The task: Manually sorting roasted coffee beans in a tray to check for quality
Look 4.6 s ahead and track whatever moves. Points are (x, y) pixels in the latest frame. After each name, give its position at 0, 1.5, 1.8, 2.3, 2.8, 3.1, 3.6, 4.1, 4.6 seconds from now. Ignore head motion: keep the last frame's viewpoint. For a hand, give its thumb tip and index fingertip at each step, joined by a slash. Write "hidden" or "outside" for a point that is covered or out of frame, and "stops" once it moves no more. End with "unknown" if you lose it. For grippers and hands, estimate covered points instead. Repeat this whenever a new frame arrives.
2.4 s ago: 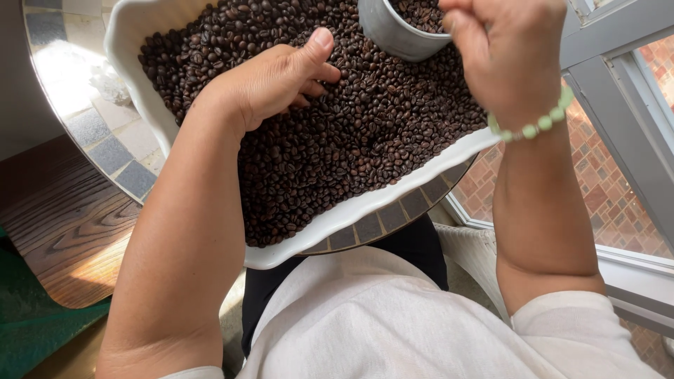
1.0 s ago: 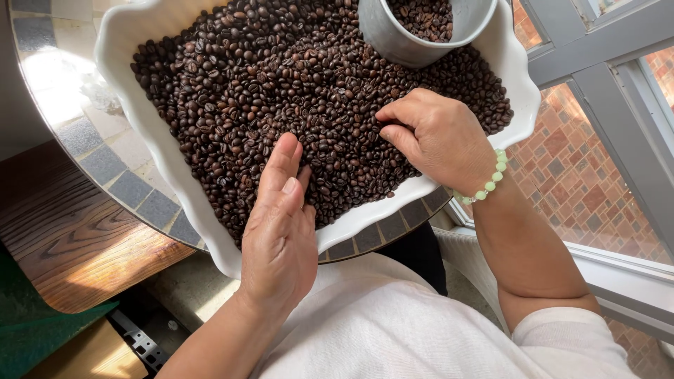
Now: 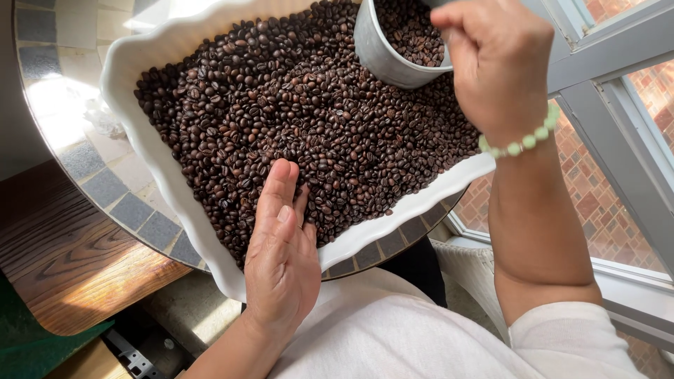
left hand: (287, 213)/(280, 166) (283, 214)/(278, 169) (280, 211)/(281, 168) (276, 212)/(278, 168) (276, 211)/(278, 169) (273, 208)/(278, 168) stops
right hand: (447, 15)/(432, 17) (406, 124)/(394, 104) (385, 149)/(368, 110) (439, 127)/(419, 102) (411, 147)/(394, 115) (367, 139)/(351, 131) (339, 180)/(313, 165) (331, 159)/(308, 147) (349, 145)/(325, 124)

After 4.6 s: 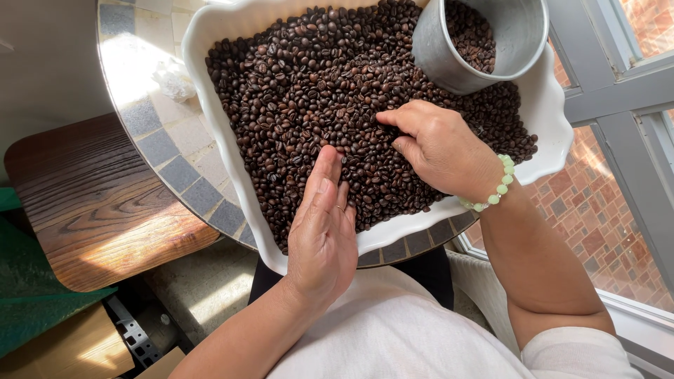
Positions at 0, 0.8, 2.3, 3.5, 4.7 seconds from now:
roasted coffee bean: hidden (396, 141) (323, 131) (326, 144) hidden
left hand: (323, 185)/(327, 150) (322, 186)/(324, 150) (301, 196)/(295, 152) (298, 190)/(297, 152) (296, 192)/(298, 153)
right hand: (398, 139)/(378, 115) (402, 134)/(392, 134) (329, 129)/(320, 125) (331, 142)/(327, 142) (328, 135)/(308, 124)

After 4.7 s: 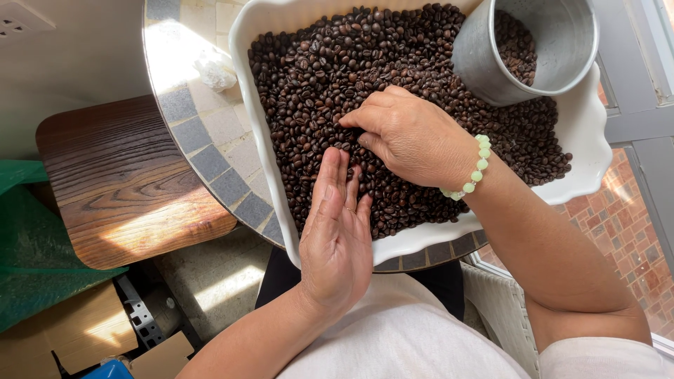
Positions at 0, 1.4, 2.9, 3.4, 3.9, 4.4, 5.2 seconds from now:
left hand: (328, 192)/(330, 152) (325, 178)/(324, 134) (369, 72)/(373, 85) (359, 69)/(357, 82) (365, 64)/(361, 77) (364, 46)/(366, 48) outside/(396, 19)
right hand: (362, 137)/(342, 123) (423, 106)/(419, 111) (413, 111)/(412, 105) (407, 124)/(408, 104) (413, 121)/(415, 104) (413, 103)/(415, 81) (417, 88)/(414, 36)

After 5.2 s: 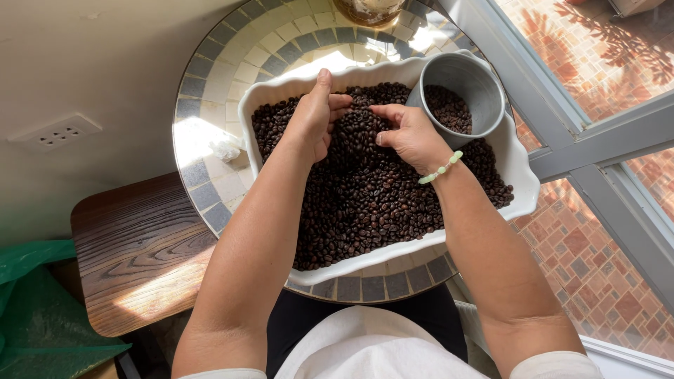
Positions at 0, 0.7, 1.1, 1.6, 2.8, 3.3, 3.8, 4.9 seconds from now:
left hand: (325, 69)/(350, 97) (339, 76)/(367, 106) (343, 77)/(367, 105) (343, 76)/(368, 107) (370, 123)/(354, 123) (357, 135)/(350, 117) (352, 141)/(361, 134) (340, 84)/(333, 121)
right hand: (374, 141)/(366, 107) (380, 139)/(381, 122) (377, 138)/(370, 126) (371, 133)/(367, 129) (401, 140)/(394, 126) (382, 143)/(370, 132) (380, 144)/(367, 133) (381, 135)/(371, 107)

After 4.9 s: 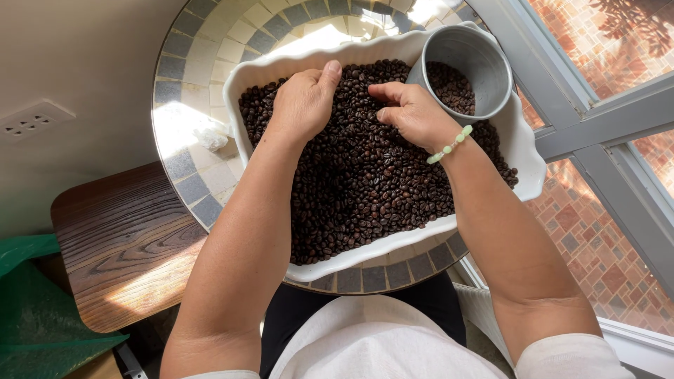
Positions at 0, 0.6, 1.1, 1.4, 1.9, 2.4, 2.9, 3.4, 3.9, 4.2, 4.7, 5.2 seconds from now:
left hand: (335, 61)/(327, 103) (330, 52)/(350, 98) (334, 55)/(351, 100) (335, 55)/(352, 100) (335, 54)/(350, 97) (337, 55)/(348, 97) (352, 62)/(356, 96) (358, 189)/(344, 169) (352, 209)/(346, 158) (350, 206)/(346, 155) stops
right hand: (380, 117)/(368, 86) (380, 107)/(362, 96) (387, 137)/(370, 123) (362, 171)/(351, 124) (388, 196)/(362, 172) (399, 196)/(375, 167) (397, 187)/(370, 159) (443, 179)/(434, 137) (431, 179)/(412, 137) (433, 177)/(417, 137) (432, 176)/(418, 139) (389, 153)/(385, 146)

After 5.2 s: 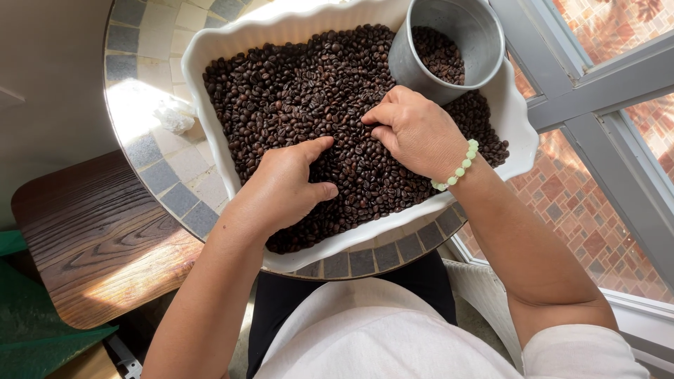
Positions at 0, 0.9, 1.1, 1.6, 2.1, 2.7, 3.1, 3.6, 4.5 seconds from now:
roasted coffee bean: hidden (362, 131) (366, 127) (370, 128) (339, 120) hidden hidden hidden hidden
left hand: (333, 185)/(329, 133) (332, 184)/(328, 134) (331, 184)/(329, 134) (331, 185)/(329, 133) (329, 184)/(328, 137) (326, 185)/(328, 143) (338, 191)/(336, 147) (392, 231)/(367, 218) (373, 215)/(353, 207)
right hand: (374, 131)/(369, 124) (368, 132)/(366, 129) (368, 119)/(365, 125) (376, 126)/(369, 124) (346, 119)/(334, 117) (372, 150)/(363, 145) (413, 178)/(397, 178) (405, 155)/(395, 152) (404, 87)/(403, 90)

